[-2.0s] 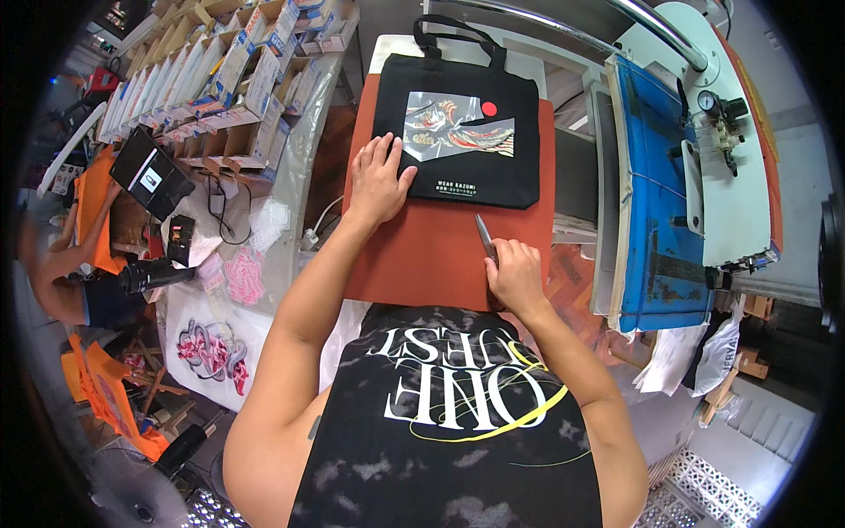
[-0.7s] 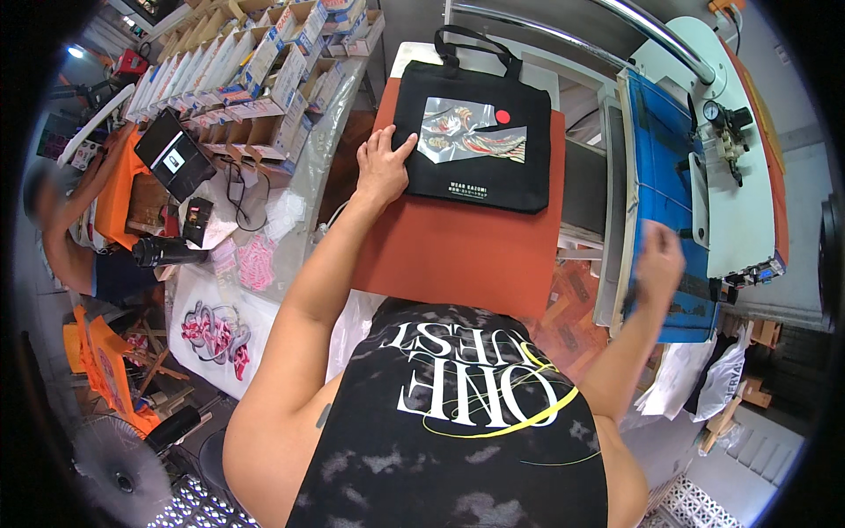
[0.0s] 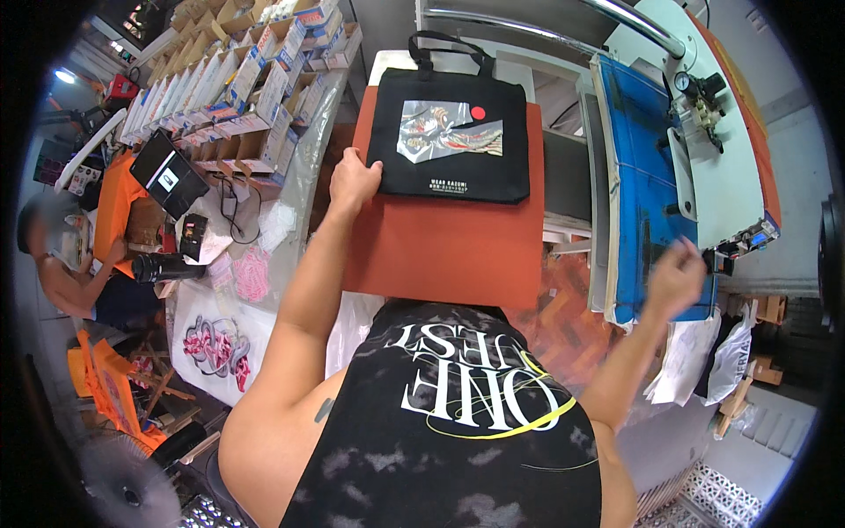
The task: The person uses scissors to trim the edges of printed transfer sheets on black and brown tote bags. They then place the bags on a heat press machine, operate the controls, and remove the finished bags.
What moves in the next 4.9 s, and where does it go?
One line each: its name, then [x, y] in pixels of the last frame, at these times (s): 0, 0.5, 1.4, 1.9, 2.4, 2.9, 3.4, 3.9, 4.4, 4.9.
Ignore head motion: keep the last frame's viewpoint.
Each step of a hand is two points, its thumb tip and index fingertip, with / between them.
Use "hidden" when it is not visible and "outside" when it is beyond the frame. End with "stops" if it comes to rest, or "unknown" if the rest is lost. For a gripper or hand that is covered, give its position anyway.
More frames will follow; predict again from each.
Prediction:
black tote bag with wave print: [450, 136] [452, 128] [459, 111] [453, 135] stops
black-handled scissors: hidden [519, 187] [541, 166] [521, 203] [525, 160] [529, 162] stops
left hand: [373, 161]/[357, 157] [378, 132]/[376, 134] [373, 117]/[375, 114] [373, 158]/[372, 157] [375, 142]/[366, 131] [377, 142]/[371, 137] stops
right hand: [671, 240]/[677, 241] [517, 193]/[519, 179] [543, 168]/[547, 161] [519, 208]/[520, 198] [524, 174]/[521, 155] [521, 146]/[512, 143] [525, 144]/[510, 144] [508, 142]/[509, 145] [509, 143]/[510, 144] [510, 140]/[513, 140]

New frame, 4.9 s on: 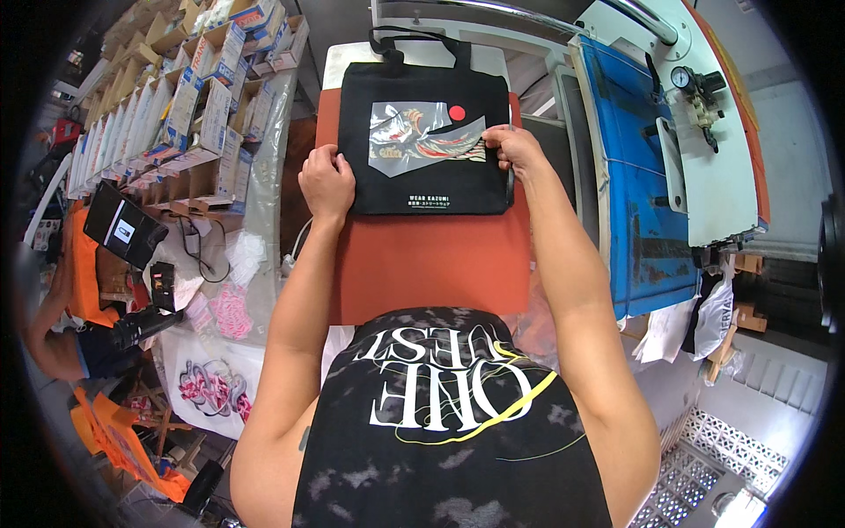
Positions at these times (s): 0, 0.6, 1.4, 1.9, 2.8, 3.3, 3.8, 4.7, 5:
black-handled scissors: [510, 153] [527, 153] [518, 154] [517, 250] [364, 186] [371, 204] [372, 210] [345, 210] [278, 291]
heat press head with blue platen: [660, 174] [660, 174] [660, 174] [660, 174] [660, 174] [660, 174] [658, 176] [588, 173] [495, 183]
left hand: [340, 155]/[334, 149] [340, 157]/[333, 149] [344, 165]/[364, 145] [506, 282]/[505, 235] [357, 197]/[360, 185] [363, 208]/[367, 193] [365, 208]/[367, 198] [339, 219]/[347, 203] [284, 291]/[286, 281]
right hand: [484, 134]/[487, 133] [506, 143]/[512, 144] [509, 152]/[516, 147] [523, 209]/[509, 206] [682, 235]/[703, 237] [682, 237]/[703, 241] [683, 237]/[700, 240] [622, 244]/[646, 238] [547, 251]/[661, 228]

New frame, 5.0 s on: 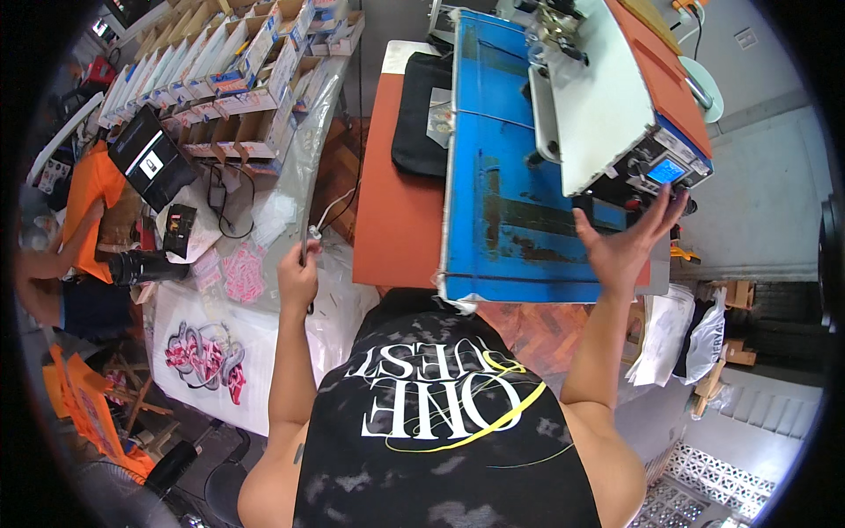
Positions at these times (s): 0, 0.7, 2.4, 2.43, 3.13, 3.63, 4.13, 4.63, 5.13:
black-handled scissors: [305, 251] [277, 321] [416, 454] [419, 458] outside outside outside [392, 496] [465, 521]
heat press head with blue platen: [544, 145] [472, 130] [474, 159] [470, 157] [465, 139] stops
left hand: [311, 251]/[315, 242] [281, 325]/[279, 311] [423, 459]/[417, 453] [421, 461]/[416, 454] outside outside outside [404, 500]/[404, 496] [461, 521]/[463, 517]
right hand: [579, 210]/[668, 182] [506, 182]/[594, 148] [473, 181]/[483, 139] [469, 176]/[479, 134] [378, 210]/[371, 154] [392, 204]/[387, 138] [445, 161]/[452, 91] [447, 98]/[464, 64] [426, 114]/[433, 72]

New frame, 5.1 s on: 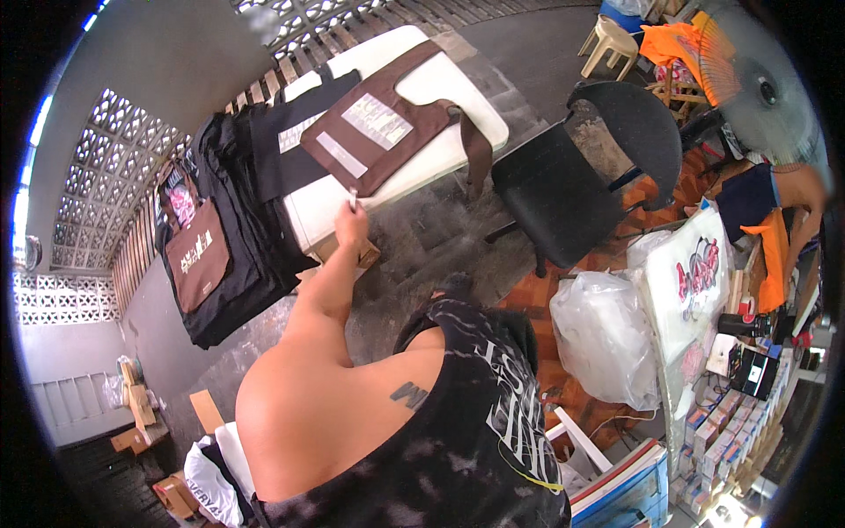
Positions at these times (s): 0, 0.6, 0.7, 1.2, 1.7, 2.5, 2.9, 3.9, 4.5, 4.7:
black tote bag with wave print: hidden hidden hidden hidden hidden hidden hidden [612, 523] outside outside
black-handled scissors: [353, 203] [366, 183] [368, 180] [502, 298] hidden hidden hidden [650, 485] [659, 506] [680, 521]
heat press head with blue platen: [634, 499] [634, 499] [634, 499] [634, 499] [634, 499] [634, 499] outside outside outside outside
left hand: [361, 202]/[358, 207] [346, 192]/[339, 181] [371, 197]/[366, 181] [494, 301]/[490, 296] [542, 317]/[535, 313] [572, 329]/[569, 326] [591, 360]/[590, 356] [647, 487]/[650, 477] [657, 526]/[658, 518] outside
right hand: [654, 517]/[656, 527] [637, 524]/outside [642, 522]/outside [644, 518]/outside [644, 521]/[641, 527] [648, 520]/outside [653, 519]/[641, 525] outside outside outside

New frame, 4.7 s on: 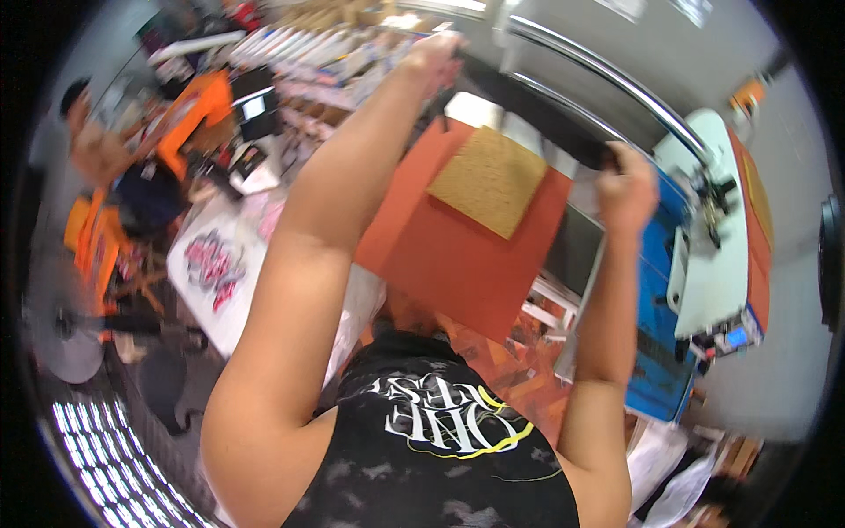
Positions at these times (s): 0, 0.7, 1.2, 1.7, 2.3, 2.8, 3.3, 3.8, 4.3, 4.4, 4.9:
black tote bag with wave print: [535, 106] [140, 252] [148, 413] [242, 401] stops
black-handled scissors: [445, 90] [114, 262] [157, 469] [322, 442] [271, 420] [267, 473] [289, 465] [278, 479] [262, 486] [258, 494] hidden
left hand: [460, 39]/[463, 52] [51, 305]/[63, 307] [143, 470]/[155, 475] [302, 438]/[307, 436] [248, 437]/[254, 431] [237, 508]/[237, 500] outside outside outside outside outside

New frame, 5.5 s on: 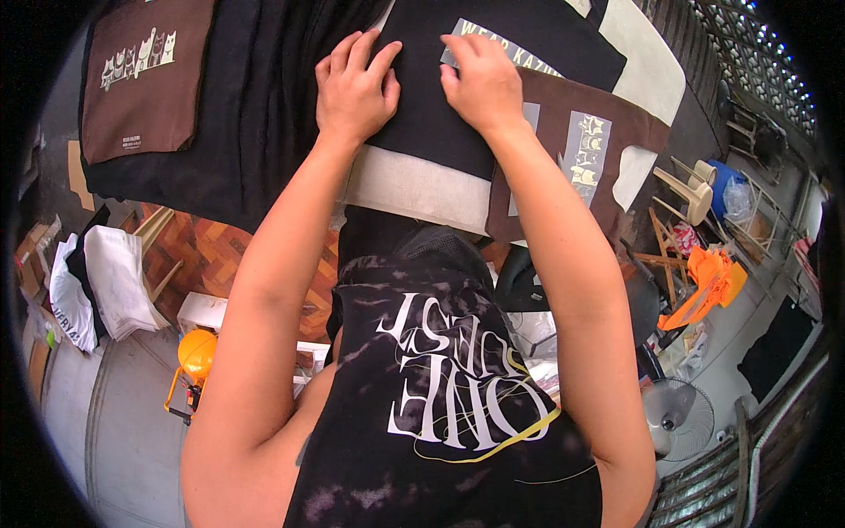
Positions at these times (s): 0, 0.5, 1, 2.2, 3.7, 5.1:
clear transfer film with lettering: [507, 54] [503, 56] [500, 83] [500, 83] [376, 71] [403, 66]
left hand: [387, 71]/[400, 44] [390, 70]/[402, 44] [390, 71]/[402, 45] [351, 97]/[367, 63] [359, 85]/[369, 65] [360, 88]/[380, 65]
right hand: [452, 60]/[450, 39] [467, 53]/[470, 41] [508, 114]/[543, 93] [528, 164]/[548, 141] [391, 63]/[393, 47] [424, 56]/[429, 49]

